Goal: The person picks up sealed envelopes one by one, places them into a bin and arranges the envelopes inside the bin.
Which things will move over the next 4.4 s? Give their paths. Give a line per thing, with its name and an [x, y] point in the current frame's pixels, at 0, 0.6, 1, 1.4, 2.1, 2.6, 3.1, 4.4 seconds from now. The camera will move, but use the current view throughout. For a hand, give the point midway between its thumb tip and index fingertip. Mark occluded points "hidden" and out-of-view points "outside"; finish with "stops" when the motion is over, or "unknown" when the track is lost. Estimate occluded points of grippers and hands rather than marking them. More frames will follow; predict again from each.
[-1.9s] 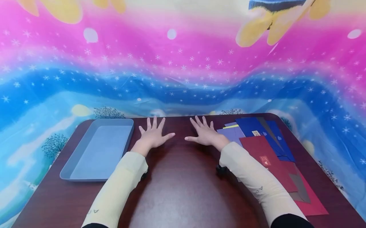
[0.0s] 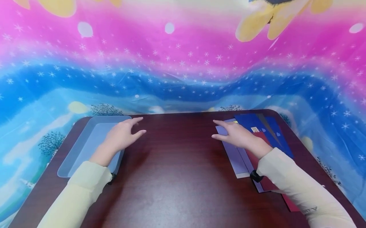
blue-gray plastic bin: [95, 144] [95, 144] [95, 144] [95, 144] [98, 144] [99, 144] [102, 144] [113, 145]
dark red envelope with red sticker: [261, 139] [261, 139] [261, 139] [261, 139] [259, 154] [260, 153] [260, 150] [258, 144]
left hand: [145, 125] [125, 143] [120, 155] [118, 170] [118, 171] [118, 171] [122, 170] [133, 174]
right hand: [215, 129] [236, 129] [247, 132] [256, 136] [267, 145] [265, 144] [271, 150] [273, 148]

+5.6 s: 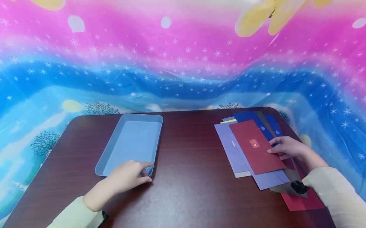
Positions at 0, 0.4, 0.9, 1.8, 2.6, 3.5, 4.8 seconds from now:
blue-gray plastic bin: [132, 144] [140, 144] [152, 145] [172, 146] [175, 149] stops
dark red envelope with red sticker: [254, 144] [253, 143] [252, 141] [249, 141] [247, 139] [245, 135] [199, 137]
left hand: [154, 173] [162, 172] [177, 173] [198, 174] [167, 145] [152, 141] [152, 141]
right hand: [270, 148] [270, 148] [269, 144] [266, 144] [264, 139] [262, 134] [214, 133]

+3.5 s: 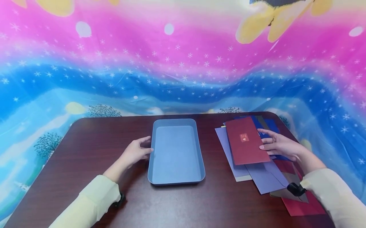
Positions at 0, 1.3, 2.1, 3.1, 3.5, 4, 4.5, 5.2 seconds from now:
dark red envelope with red sticker: [245, 139] [200, 140] [176, 147] [171, 152] stops
right hand: [262, 137] [215, 136] [190, 144] [189, 150] [190, 143] [196, 134] [214, 124] [244, 121]

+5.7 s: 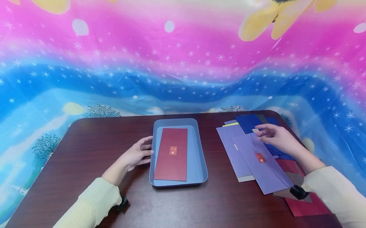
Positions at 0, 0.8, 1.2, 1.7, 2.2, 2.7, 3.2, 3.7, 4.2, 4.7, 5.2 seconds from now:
lavender envelope with red sticker: [261, 160] [260, 161] [261, 159] [260, 156] [250, 147] [242, 138] [218, 139] [201, 140] [187, 142] [182, 145] [179, 151]
right hand: [258, 133] [268, 157] [269, 154] [271, 148] [262, 139] [254, 131] [232, 132] [214, 134] [201, 139] [197, 142] [192, 147]

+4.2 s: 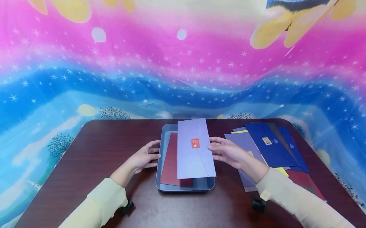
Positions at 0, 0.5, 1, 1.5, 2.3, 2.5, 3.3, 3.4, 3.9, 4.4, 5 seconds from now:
lavender envelope with red sticker: [195, 147] [190, 150] [186, 156] [185, 157] [182, 158] stops
right hand: [209, 144] [204, 147] [200, 152] [201, 154] [201, 153] [203, 148] [230, 130] [234, 128] [256, 128] [258, 146] [257, 153]

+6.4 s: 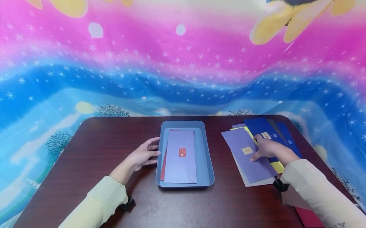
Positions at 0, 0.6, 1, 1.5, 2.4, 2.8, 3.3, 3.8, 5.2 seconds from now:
lavender envelope with gold sticker: [248, 153] [249, 150] [251, 148] [252, 146] [247, 134] [233, 133] [212, 136] [198, 143] [180, 156]
right hand: [256, 150] [258, 147] [262, 142] [264, 138] [260, 126] [248, 124] [226, 128] [211, 135] [198, 150]

